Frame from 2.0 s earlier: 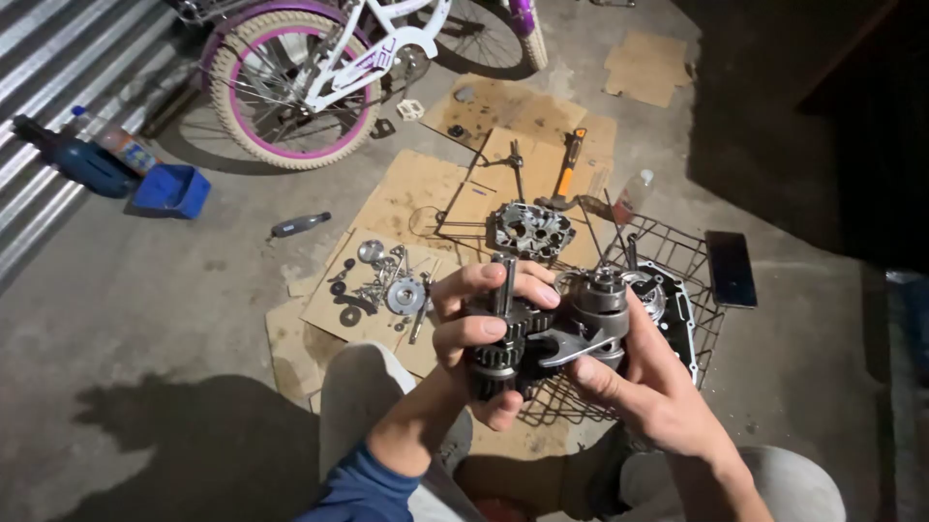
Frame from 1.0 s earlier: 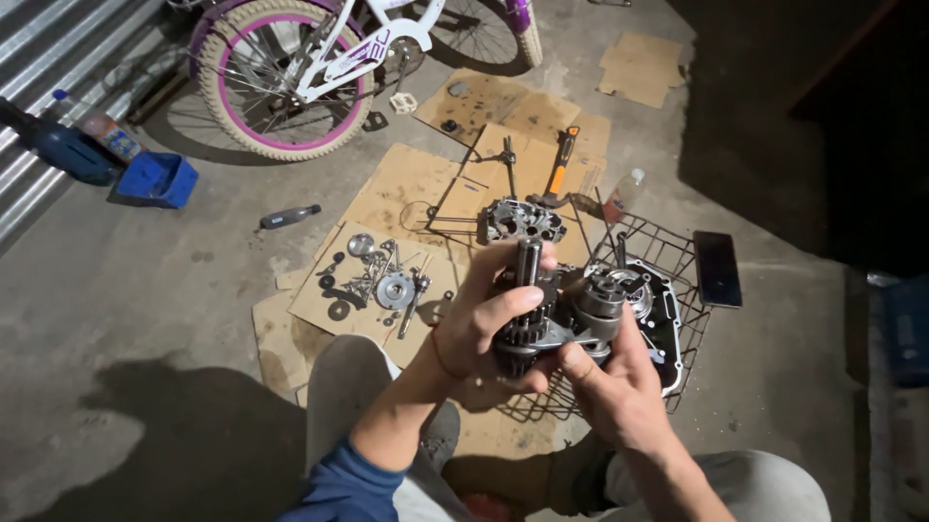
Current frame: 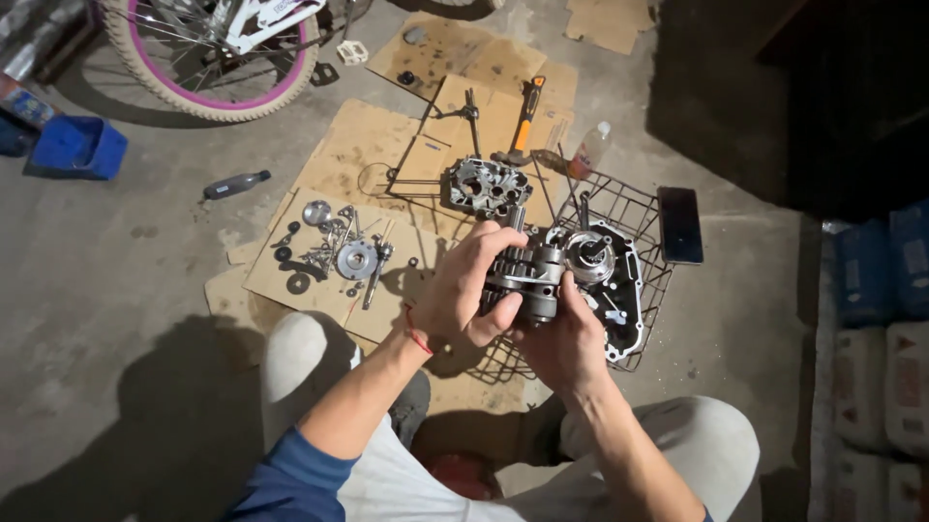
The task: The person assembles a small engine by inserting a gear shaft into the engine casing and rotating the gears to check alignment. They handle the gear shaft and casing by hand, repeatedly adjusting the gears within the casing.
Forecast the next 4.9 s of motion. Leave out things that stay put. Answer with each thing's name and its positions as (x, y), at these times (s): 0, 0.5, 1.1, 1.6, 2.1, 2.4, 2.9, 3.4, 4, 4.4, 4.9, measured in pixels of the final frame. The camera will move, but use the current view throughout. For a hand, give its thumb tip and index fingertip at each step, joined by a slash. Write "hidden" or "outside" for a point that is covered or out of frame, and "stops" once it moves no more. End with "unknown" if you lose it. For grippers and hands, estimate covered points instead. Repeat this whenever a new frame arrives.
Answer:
metal transmission gear shaft assembly: (523, 276) (555, 262) (572, 261) (575, 263) (496, 287) (483, 292) (524, 275) (530, 282) stops
left hand: (518, 299)/(518, 234) (557, 291)/(564, 231) (565, 297)/(579, 216) (551, 299)/(581, 211) (492, 289)/(497, 250) (470, 281)/(481, 251) (493, 273)/(516, 240) (470, 312)/(517, 244) (474, 319)/(512, 241) (486, 316)/(511, 239) (508, 324)/(514, 241)
right hand: (571, 273)/(527, 260) (603, 260)/(555, 244) (618, 254)/(567, 232) (620, 257)/(568, 235) (537, 277)/(492, 262) (526, 277)/(482, 268) (572, 262)/(527, 250) (579, 265)/(531, 265) (578, 265)/(530, 266) (574, 265)/(524, 263) (581, 270)/(533, 264)

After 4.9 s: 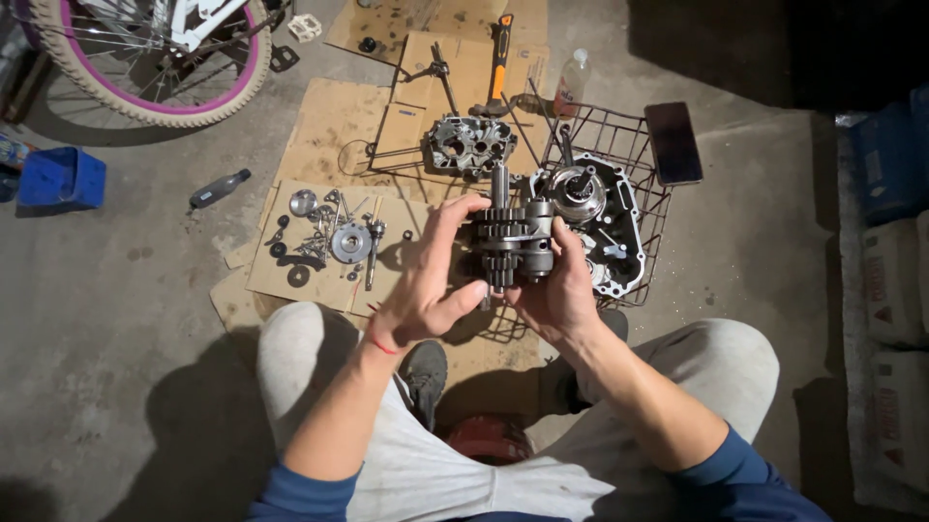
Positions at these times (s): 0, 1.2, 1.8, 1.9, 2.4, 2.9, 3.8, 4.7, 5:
metal transmission gear shaft assembly: (509, 244) (517, 256) (509, 264) (498, 270) (495, 285) (524, 279) (554, 311) (580, 249) (581, 242)
left hand: (484, 289)/(478, 200) (462, 195)/(474, 179) (450, 217)/(504, 244) (455, 220)/(511, 259) (470, 239)/(500, 234) (512, 232)/(532, 242) (541, 268)/(551, 289) (562, 215)/(591, 218) (559, 210)/(585, 213)
right hand: (561, 218)/(511, 220) (575, 244)/(526, 222) (563, 268)/(524, 237) (559, 282)/(527, 246) (531, 325)/(519, 271) (552, 316)/(549, 263) (575, 346)/(578, 299) (598, 280)/(611, 223) (605, 270)/(615, 226)

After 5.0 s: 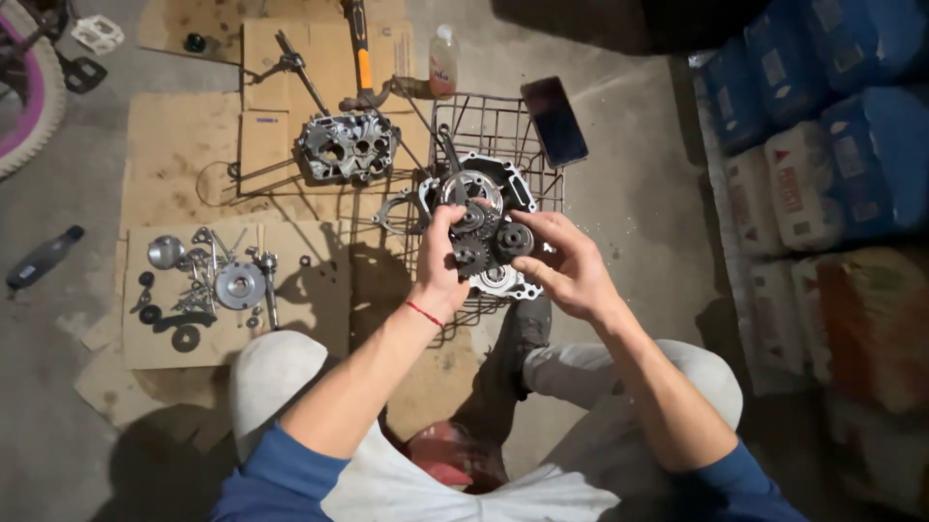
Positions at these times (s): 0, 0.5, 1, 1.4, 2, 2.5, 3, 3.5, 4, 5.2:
metal transmission gear shaft assembly: (485, 238) (488, 241) (489, 243) (491, 234) (474, 281) (479, 297) (481, 296) (475, 298) (444, 324) (480, 288)
left hand: (455, 207)/(482, 204) (457, 212)/(482, 208) (457, 210)/(470, 219) (468, 200)/(483, 205) (497, 254)/(504, 271) (510, 274)/(519, 278) (515, 263)/(522, 277) (505, 257)/(512, 275) (448, 229)/(463, 265) (473, 321)/(477, 242)
right hand: (514, 264)/(514, 215) (518, 263)/(515, 225) (528, 251)/(517, 221) (530, 255)/(524, 228) (504, 290)/(480, 273) (515, 283)/(491, 273) (516, 286)/(504, 303) (513, 291)/(488, 287) (467, 324)/(461, 294) (515, 290)/(482, 277)

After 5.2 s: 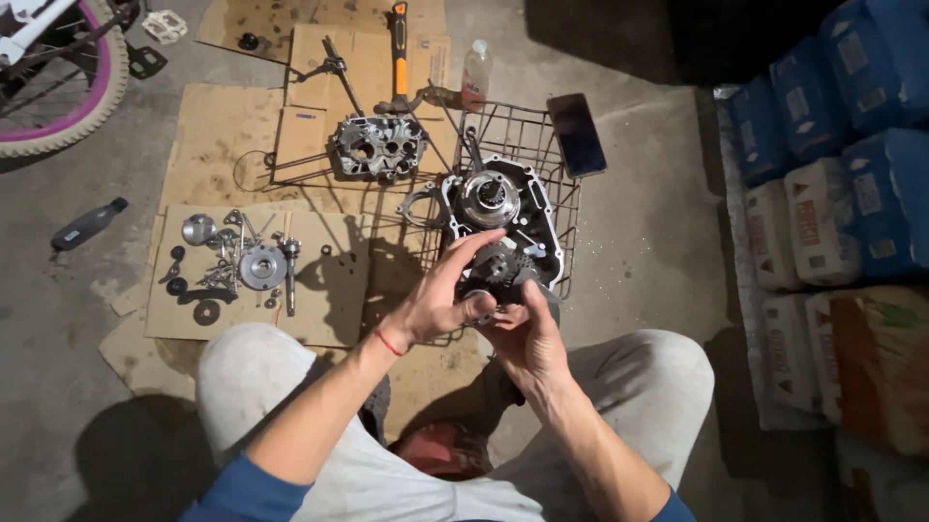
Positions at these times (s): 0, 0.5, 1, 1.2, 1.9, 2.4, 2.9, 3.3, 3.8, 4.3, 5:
metal transmission gear shaft assembly: (496, 278) (447, 289) (414, 283) (406, 280) (473, 263) (502, 258) (501, 278) (502, 294) stops
left hand: (488, 304)/(498, 233) (400, 264)/(438, 248) (350, 253)/(406, 243) (338, 251)/(397, 243) (435, 228)/(475, 224) (481, 291)/(506, 228) (501, 363)/(467, 234) (501, 383)/(460, 273) (502, 389)/(469, 285) stops
right hand: (530, 284)/(499, 270) (465, 289)/(465, 270) (474, 294)/(438, 265) (472, 285)/(441, 261) (511, 243)/(494, 253) (503, 288)/(513, 240) (516, 315)/(523, 238) (530, 324)/(529, 246) stops

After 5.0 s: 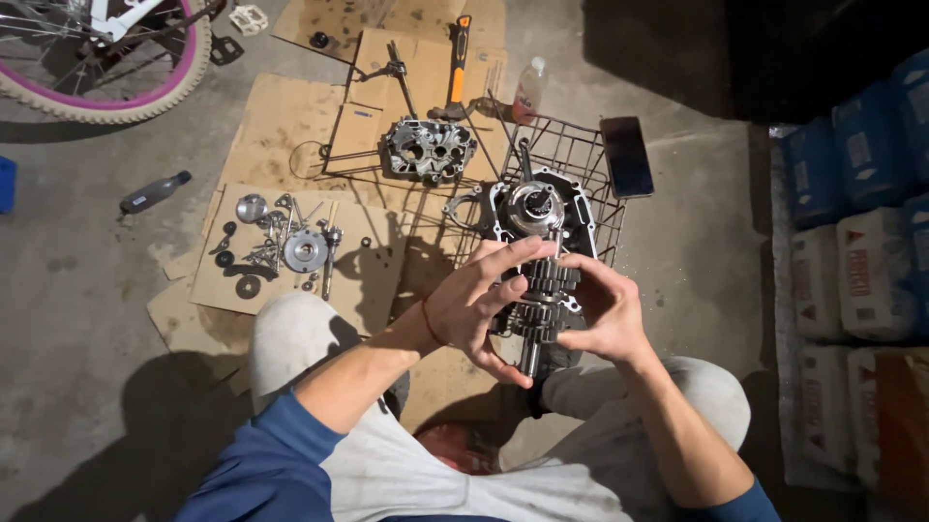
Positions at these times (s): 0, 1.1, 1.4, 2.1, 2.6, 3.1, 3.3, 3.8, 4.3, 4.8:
metal transmission gear shaft assembly: (539, 302) (559, 264) (576, 263) (581, 264) (574, 266) (562, 267) (557, 270) (563, 273) (554, 277) (548, 283)
left hand: (527, 391)/(519, 283) (548, 198)/(587, 231) (532, 263)/(600, 220) (543, 292)/(601, 217) (535, 291)/(594, 218) (521, 286)/(579, 230) (514, 285)/(572, 231) (521, 287)/(578, 231) (518, 286)/(571, 240) (507, 291)/(576, 250)
right hand: (558, 338)/(561, 261) (588, 259)/(563, 258) (608, 255)/(584, 254) (613, 257)/(587, 255) (607, 258)/(579, 260) (587, 259)/(563, 264) (581, 260)/(557, 267) (587, 265)/(568, 276) (577, 270)/(557, 278) (571, 274)/(556, 278)

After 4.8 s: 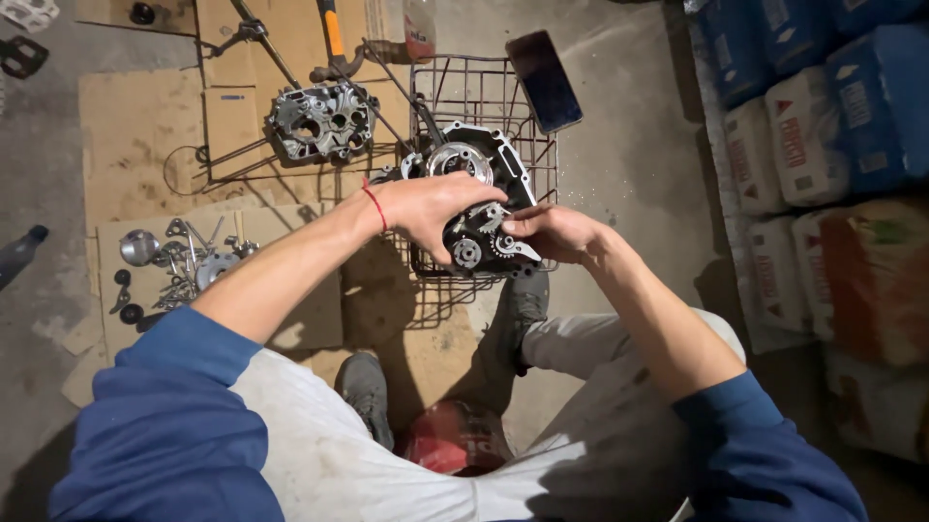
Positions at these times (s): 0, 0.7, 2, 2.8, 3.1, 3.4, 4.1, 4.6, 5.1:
metal transmission gear shaft assembly: (485, 241) (481, 237) (481, 239) (474, 237) (475, 238) (474, 237) (477, 235) (478, 220) (499, 160)
left hand: (443, 262)/(504, 198) (438, 260)/(501, 203) (436, 258)/(501, 209) (427, 253)/(501, 209) (429, 253)/(501, 213) (428, 256)/(501, 208) (439, 270)/(499, 194) (447, 257)/(503, 182) (458, 213)/(533, 113)
right hand: (507, 223)/(493, 230) (499, 223)/(497, 239) (501, 225)/(488, 231) (494, 226)/(483, 237) (494, 228)/(484, 234) (493, 224)/(487, 236) (495, 221)/(492, 232) (501, 197)/(497, 209) (535, 135)/(518, 153)

